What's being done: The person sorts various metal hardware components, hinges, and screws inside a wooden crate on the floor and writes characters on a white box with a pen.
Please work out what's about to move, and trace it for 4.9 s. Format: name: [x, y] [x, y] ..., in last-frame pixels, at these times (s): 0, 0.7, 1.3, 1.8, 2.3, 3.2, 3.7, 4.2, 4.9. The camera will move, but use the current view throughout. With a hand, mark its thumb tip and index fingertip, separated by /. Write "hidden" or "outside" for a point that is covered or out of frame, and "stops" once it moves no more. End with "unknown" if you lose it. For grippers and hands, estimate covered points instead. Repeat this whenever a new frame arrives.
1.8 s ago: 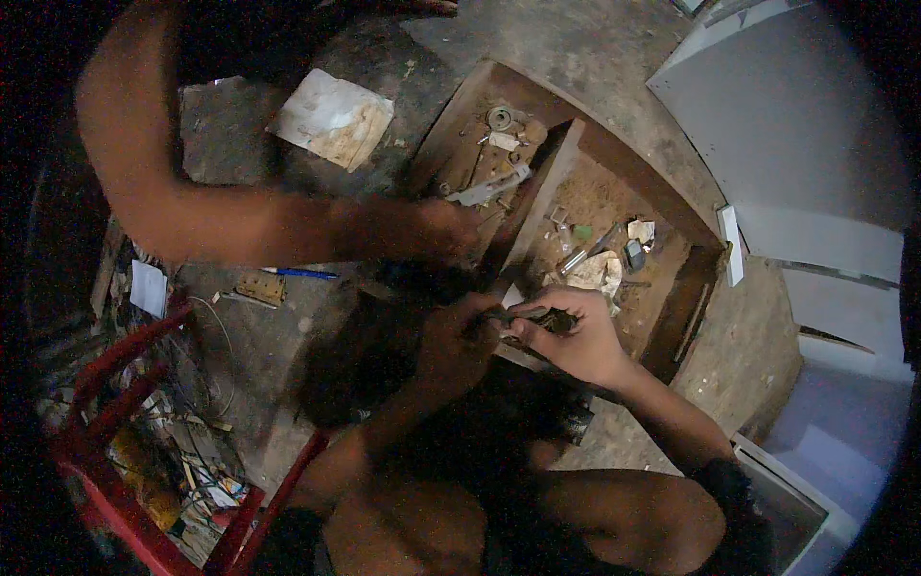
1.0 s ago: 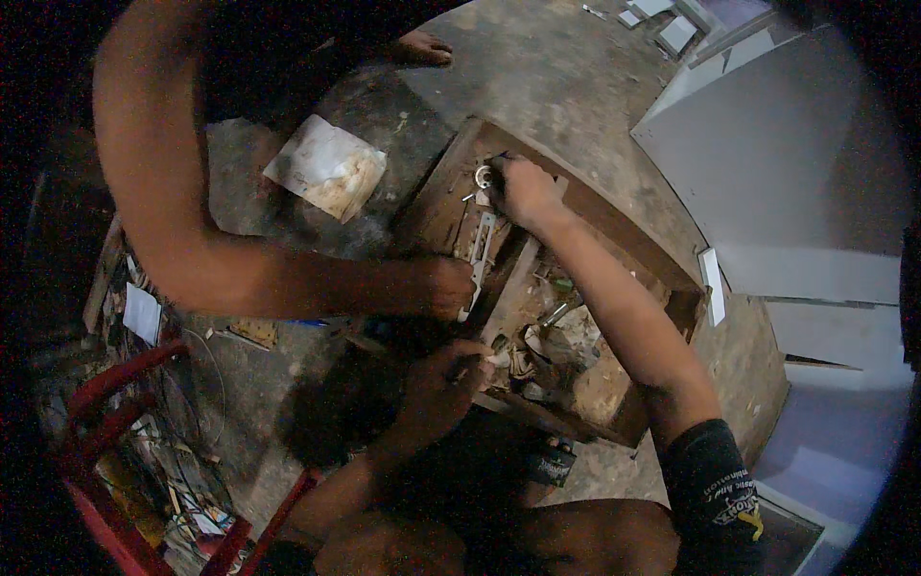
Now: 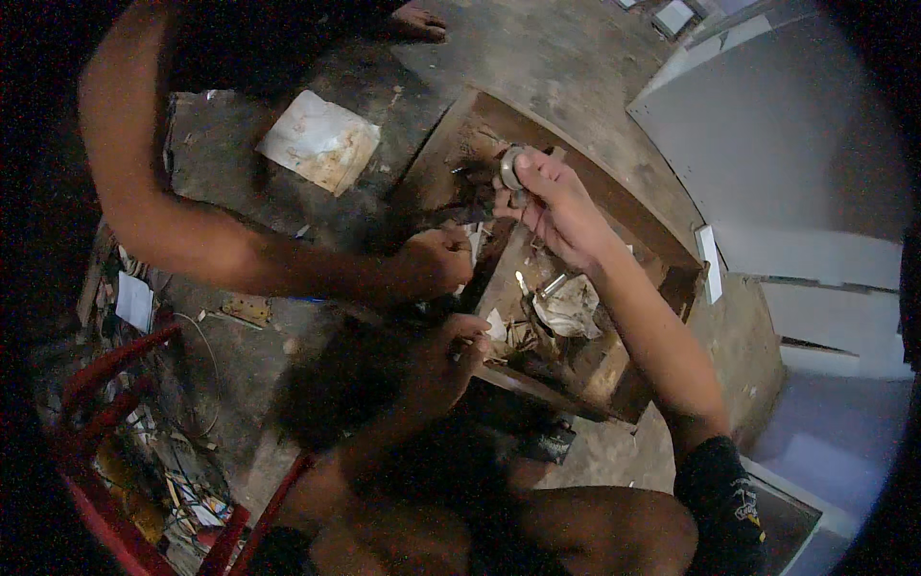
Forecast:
metal door handle with round base: [512, 170] [575, 221] [610, 255] [578, 290] [582, 285] [579, 336] [575, 326] [568, 341] [564, 320]
left hand: [482, 344]/[482, 332] [477, 341]/[474, 330] [479, 346]/[479, 331] [548, 317]/[535, 274] [516, 301]/[525, 279] [500, 324]/[525, 295] [536, 345]/[515, 323] [532, 353]/[516, 336] [534, 334]/[528, 335]
right hand: [520, 158]/[496, 164] [579, 212]/[527, 201] [614, 255]/[574, 241] [572, 300]/[531, 260] [588, 275]/[551, 260] [586, 323]/[555, 315] [570, 329]/[564, 307] [570, 328]/[550, 331] [571, 307]/[554, 302]

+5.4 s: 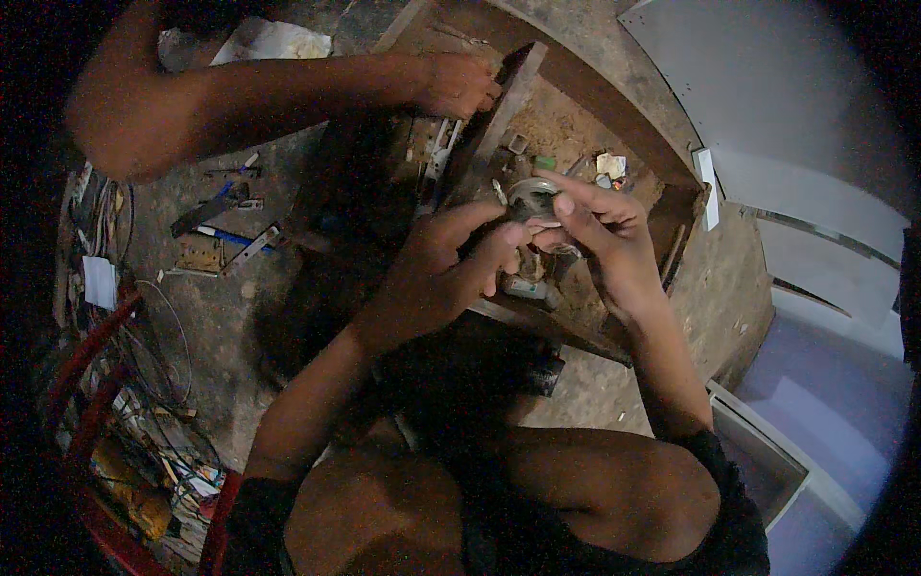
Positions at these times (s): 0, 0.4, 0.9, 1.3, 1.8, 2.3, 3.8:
metal door handle with round base: [534, 203] [529, 195] [539, 203] [517, 190] stops
black and blue multicolor pen with grey grip: hidden hidden hidden hidden hidden [428, 144] [478, 192]
left hand: [519, 231]/[512, 246] [530, 214]/[526, 243] [533, 231]/[521, 200] [534, 258]/[526, 230] [540, 258]/[526, 234] [541, 259]/[532, 237] [482, 197]/[464, 177]
right hand: [557, 198]/[533, 174] [542, 219]/[539, 181] [563, 187]/[563, 179] [463, 152]/[453, 125] [458, 136]/[419, 108] [455, 133]/[415, 121] [541, 201]/[533, 173]

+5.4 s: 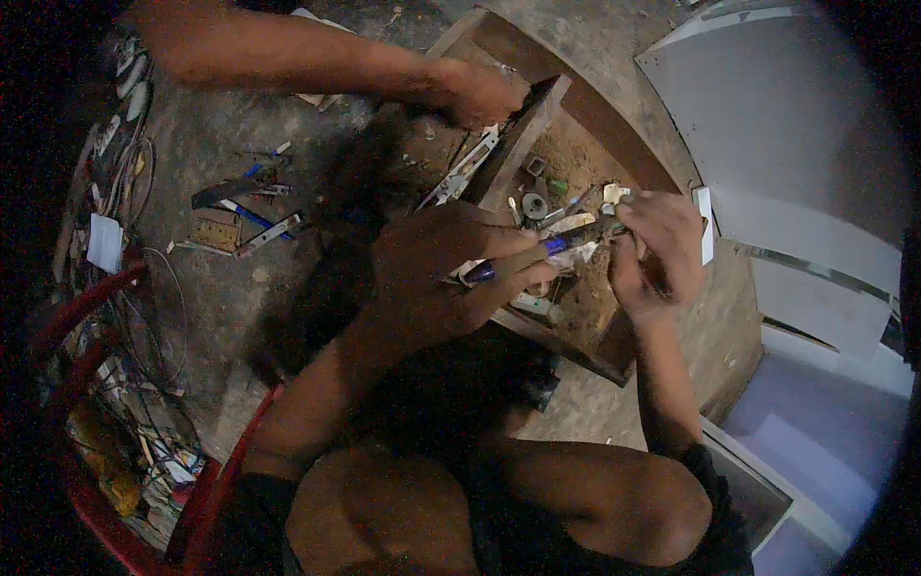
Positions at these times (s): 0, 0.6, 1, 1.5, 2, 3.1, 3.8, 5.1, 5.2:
black and blue multicolor pen with grey grip: [544, 249] [534, 258] [527, 221] [526, 209] [514, 218] [490, 201] [543, 179] [716, 205] [730, 214]
left hand: [531, 270]/[525, 245] [547, 273]/[531, 249] [540, 227]/[514, 211] [534, 218]/[515, 230] [517, 205]/[503, 231] [490, 178]/[505, 175] [489, 210]/[484, 189] [330, 89]/[608, 22] [357, 93]/[626, 33]
right hand: [609, 227]/[613, 204] [554, 269]/[556, 246] [546, 245]/[539, 265] [541, 249]/[519, 266] [534, 250]/[540, 234] [548, 237]/[539, 252] [615, 195]/[563, 170] [801, 226]/[790, 154] [805, 217]/[795, 158]

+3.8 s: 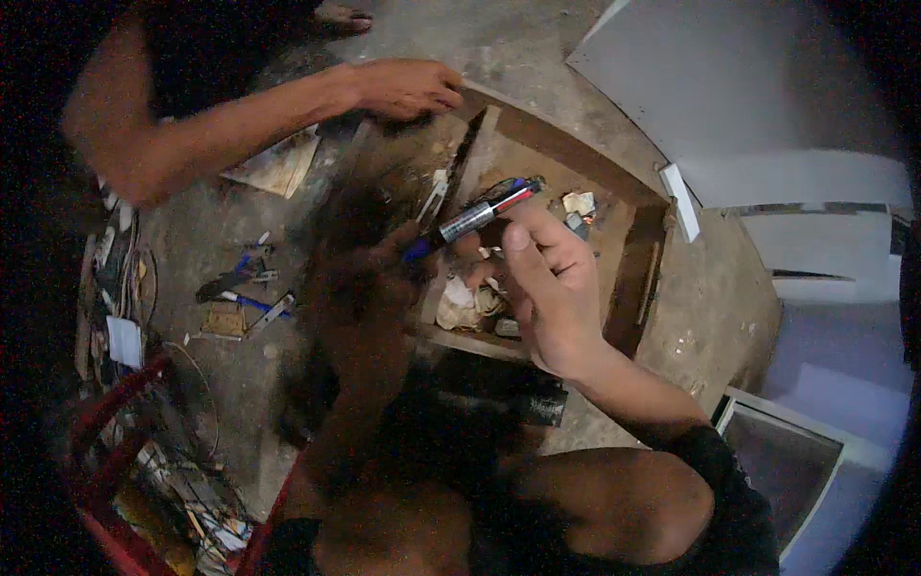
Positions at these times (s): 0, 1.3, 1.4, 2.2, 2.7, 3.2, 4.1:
black and blue multicolor pen with grey grip: [453, 230] [617, 201] [638, 203] [654, 208] [647, 217] [644, 204] [645, 207]
left hand: [417, 269]/[408, 253] [253, 221]/[443, 76] [273, 217]/[463, 78] [316, 210]/[485, 111] [331, 211]/[483, 125] [347, 202]/[477, 139] [401, 204]/[545, 178]
right hand: [517, 225]/[471, 214] [715, 189]/[685, 114] [721, 176]/[694, 115] [719, 139]/[696, 88] [697, 127]/[666, 96] [704, 139]/[614, 116] [696, 95]/[652, 82]

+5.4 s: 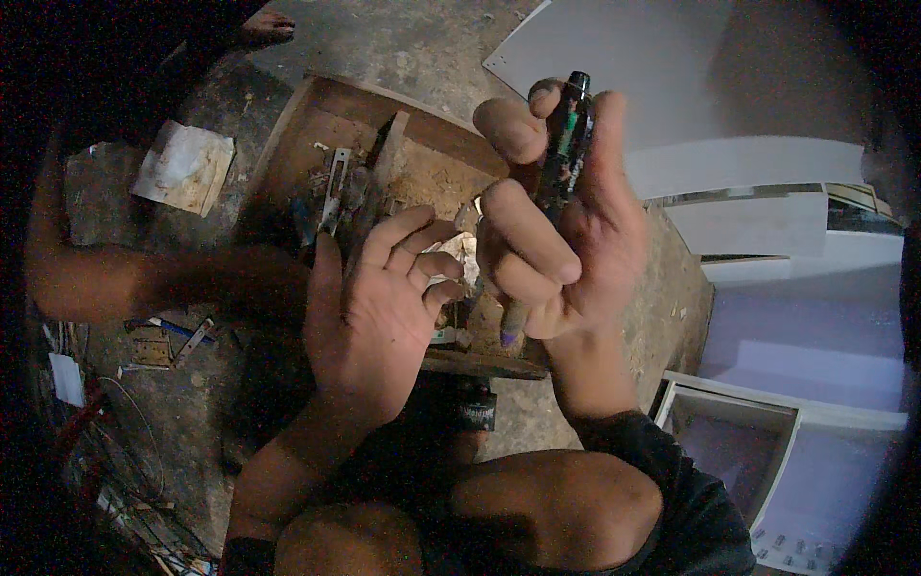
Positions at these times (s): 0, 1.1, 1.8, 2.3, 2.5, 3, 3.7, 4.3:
black and blue multicolor pen with grey grip: [551, 202] [576, 181] [568, 187] [572, 204] [581, 207] [581, 200] [554, 185] [558, 194]
left hand: [301, 238]/[426, 206] [307, 251]/[415, 223] [318, 239]/[419, 225] [316, 249]/[411, 226] [316, 253]/[410, 226] [312, 254]/[409, 230] [320, 255]/[405, 230] [298, 253]/[382, 222]
right hand: [618, 113]/[548, 69] [628, 131]/[502, 75] [619, 121]/[568, 121] [634, 134]/[565, 90] [638, 134]/[588, 100] [650, 124]/[583, 167] [598, 112]/[497, 126] [621, 93]/[555, 137]

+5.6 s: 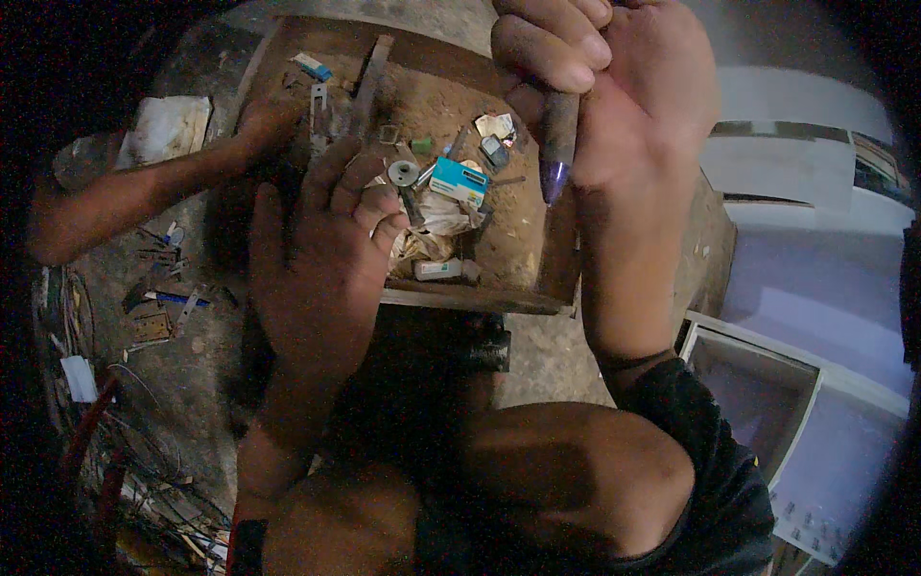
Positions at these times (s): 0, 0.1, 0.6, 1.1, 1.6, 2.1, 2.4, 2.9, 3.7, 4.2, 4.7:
black and blue multicolor pen with grey grip: [567, 72] [569, 72] [516, 240] [541, 251] [606, 131] [401, 26] [391, 57] [372, 145] [447, 112] [437, 117] [416, 75]
left hand: [255, 194]/[349, 137] [252, 198]/[349, 136] [198, 195]/[346, 25] [164, 203]/[360, 21] [163, 200]/[367, 30] [228, 218]/[339, 141] [178, 202]/[291, 96] [158, 200]/[262, 80] [293, 256]/[339, 182] [397, 229]/[407, 202] [355, 185]/[320, 100]
right hand: outside outside [816, 128]/[736, 46] [883, 197]/[862, 196] [705, 25]/outside outside outside [485, 5]/[397, 5] [523, 5]/[385, 21] outside outside

